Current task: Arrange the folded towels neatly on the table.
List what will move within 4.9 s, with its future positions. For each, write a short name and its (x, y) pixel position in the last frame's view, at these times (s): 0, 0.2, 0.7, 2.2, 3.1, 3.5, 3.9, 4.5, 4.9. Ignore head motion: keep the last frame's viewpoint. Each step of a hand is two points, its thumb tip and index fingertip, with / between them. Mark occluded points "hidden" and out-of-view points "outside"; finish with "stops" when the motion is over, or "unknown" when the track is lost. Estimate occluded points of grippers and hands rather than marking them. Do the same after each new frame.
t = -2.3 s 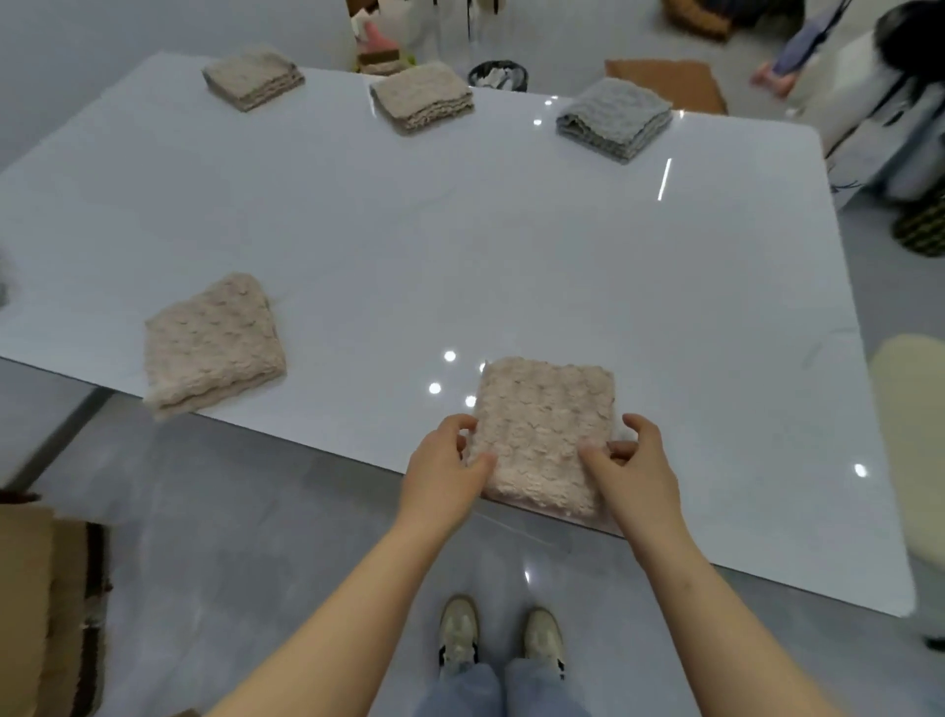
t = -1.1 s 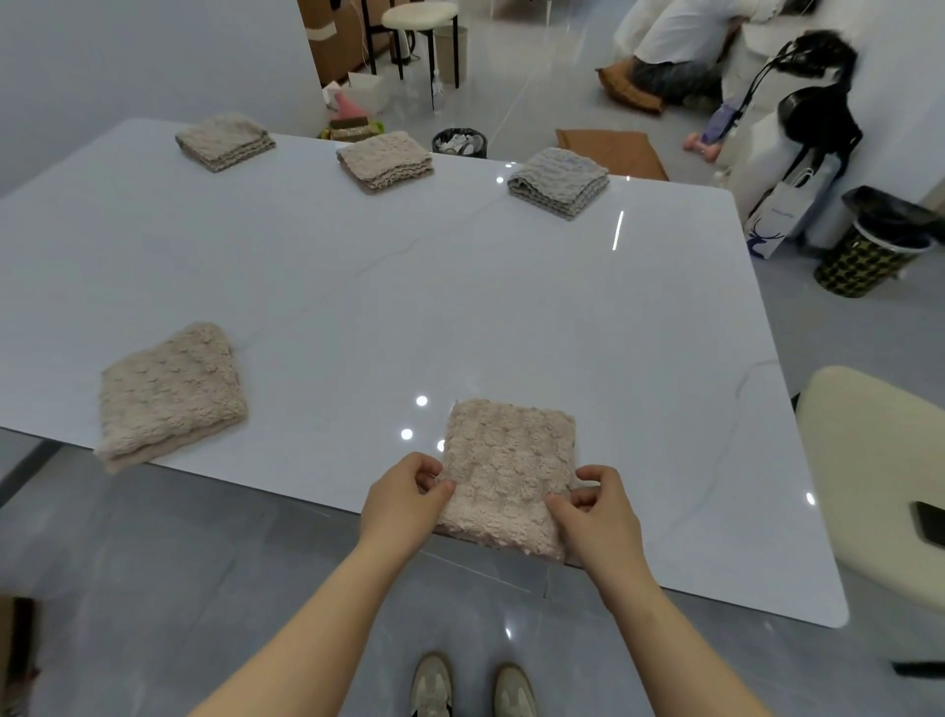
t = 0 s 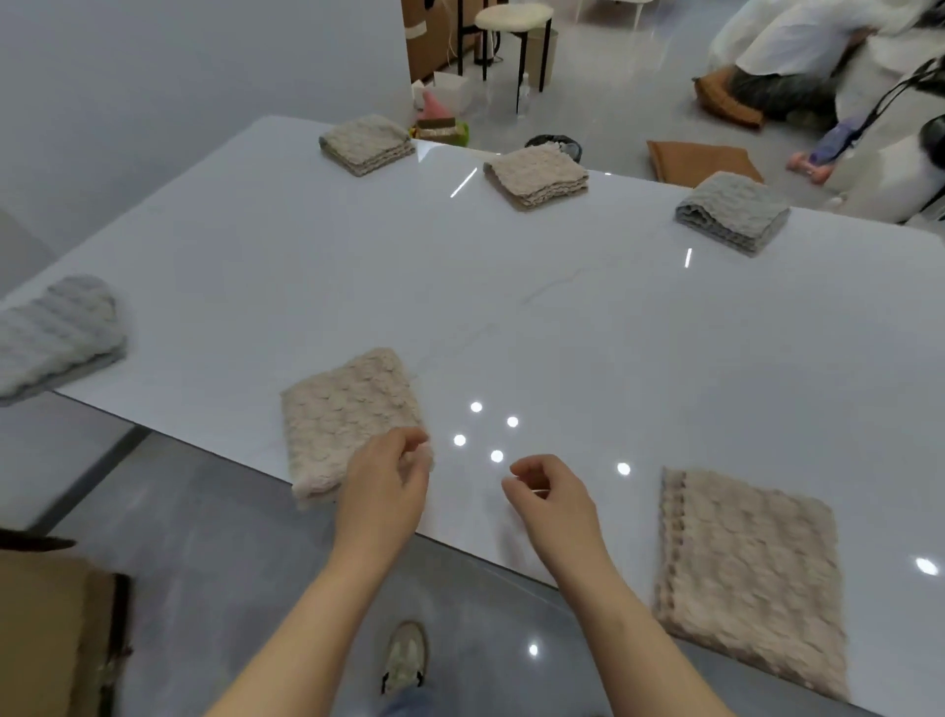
folded beige towel: (349, 418) (356, 413) (384, 432) (394, 444) (405, 463) (394, 446) stops
folded gray towel: (56, 337) (56, 337) (56, 337) (56, 337) (56, 337) (56, 337) (44, 325) (59, 329) (103, 343)
left hand: (419, 450)/(427, 432) (345, 427)/(340, 397) (356, 423)/(374, 383) (431, 487)/(434, 457) (371, 423)/(396, 390) (229, 374)/(248, 346) (72, 354)/(65, 318) (32, 349)/(13, 327) (67, 349)/(76, 322)
right hand: (511, 475)/(508, 464) (422, 450)/(425, 438) (439, 457)/(442, 441) (472, 458)/(474, 445) (451, 452)/(454, 430) (294, 387)/(291, 375) (116, 384)/(113, 376) (103, 341)/(127, 326) (105, 374)/(123, 360)

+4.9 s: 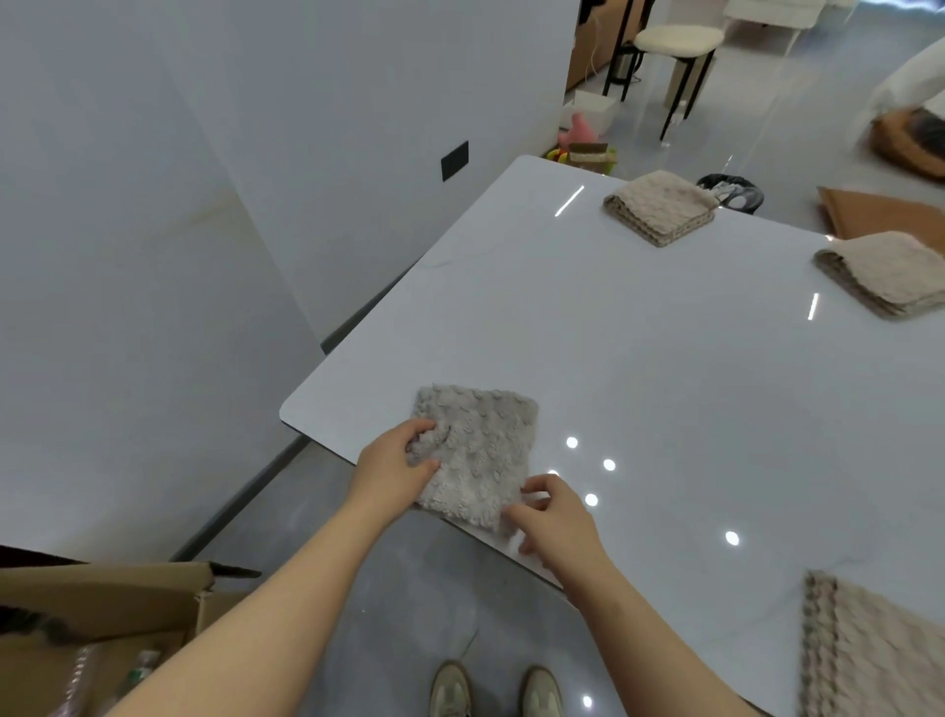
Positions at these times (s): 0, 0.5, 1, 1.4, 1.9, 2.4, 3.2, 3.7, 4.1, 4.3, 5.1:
folded gray towel: (472, 452) (499, 466) (502, 472) (507, 466) (494, 463) stops
left hand: (436, 455)/(434, 418) (445, 443)/(432, 428) (492, 456)/(495, 413) (488, 456)/(483, 414) (537, 646)/(507, 597) outside outside outside outside outside outside
right hand: (508, 509)/(513, 486) (532, 498)/(538, 480) (525, 471)/(526, 427) (526, 467)/(540, 422) (617, 624)/(593, 573) outside outside outside outside outside outside

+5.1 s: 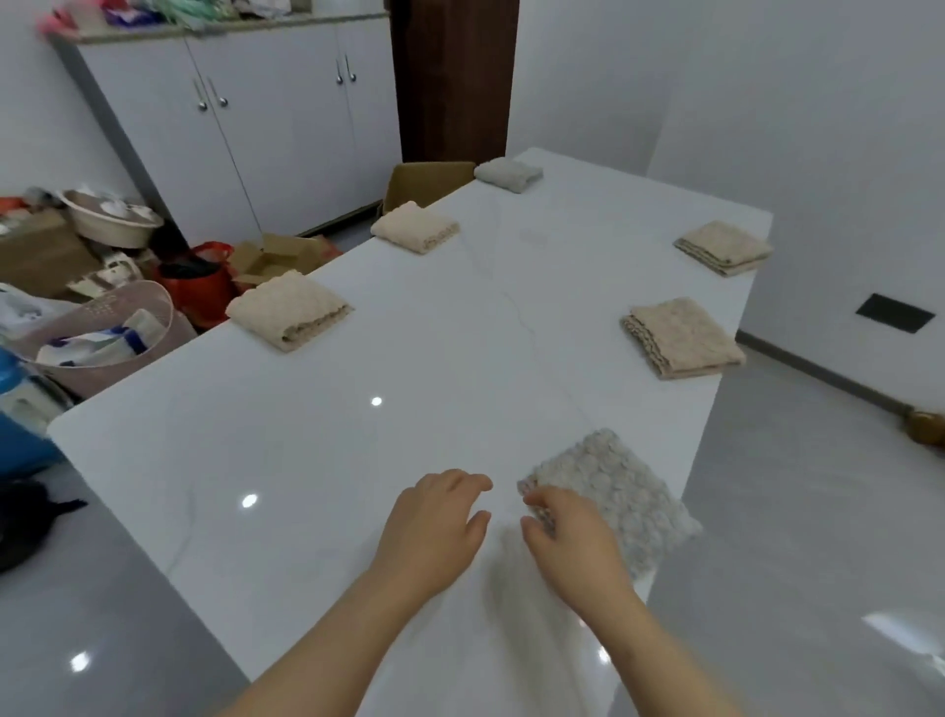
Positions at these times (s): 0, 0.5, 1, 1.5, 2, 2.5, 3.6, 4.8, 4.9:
folded gray towel: (616, 498) (608, 515) (603, 510) (611, 508) (604, 504) (606, 503) (597, 516) stops
left hand: (490, 493)/(496, 460) (588, 533)/(547, 503) (590, 541)/(574, 542) (614, 553)/(603, 557) (607, 544)/(602, 546) (614, 548)/(608, 547) (650, 428)/(643, 410) (724, 346)/(679, 331) (745, 348)/(701, 328)
right hand: (525, 508)/(521, 483) (670, 505)/(649, 464) (656, 499)/(625, 462) (672, 480)/(642, 449) (662, 473)/(632, 455) (667, 476)/(639, 457) (685, 402)/(668, 388) (748, 331)/(731, 323) (751, 335)/(734, 327)

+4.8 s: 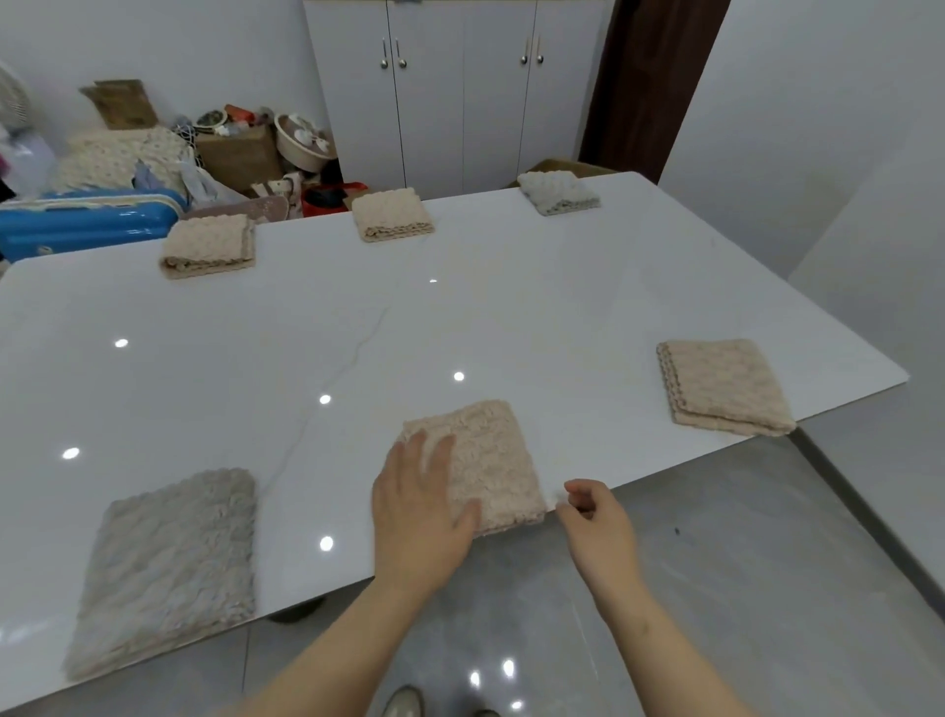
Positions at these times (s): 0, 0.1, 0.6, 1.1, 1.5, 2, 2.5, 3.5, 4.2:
folded beige towel: (475, 467) (470, 467) (463, 458) (455, 469) (462, 477) (459, 472) (463, 473) (460, 465) (460, 465)
folded beige towel: (723, 386) (723, 386) (723, 386) (723, 386) (723, 386) (723, 386) (723, 386) (703, 392) (690, 399)
left hand: (474, 496)/(447, 443) (514, 520)/(502, 460) (521, 508)/(518, 462) (401, 463)/(408, 449) (412, 480)/(415, 466) (419, 472)/(408, 454) (428, 451)/(410, 418) (704, 377)/(694, 357) (698, 391)/(645, 368)
right hand: (561, 503)/(559, 479) (560, 512)/(558, 487) (561, 508)/(559, 486) (497, 470)/(502, 440) (511, 480)/(508, 455) (504, 474)/(505, 444) (513, 463)/(518, 433) (785, 403)/(787, 381) (789, 387)/(779, 370)

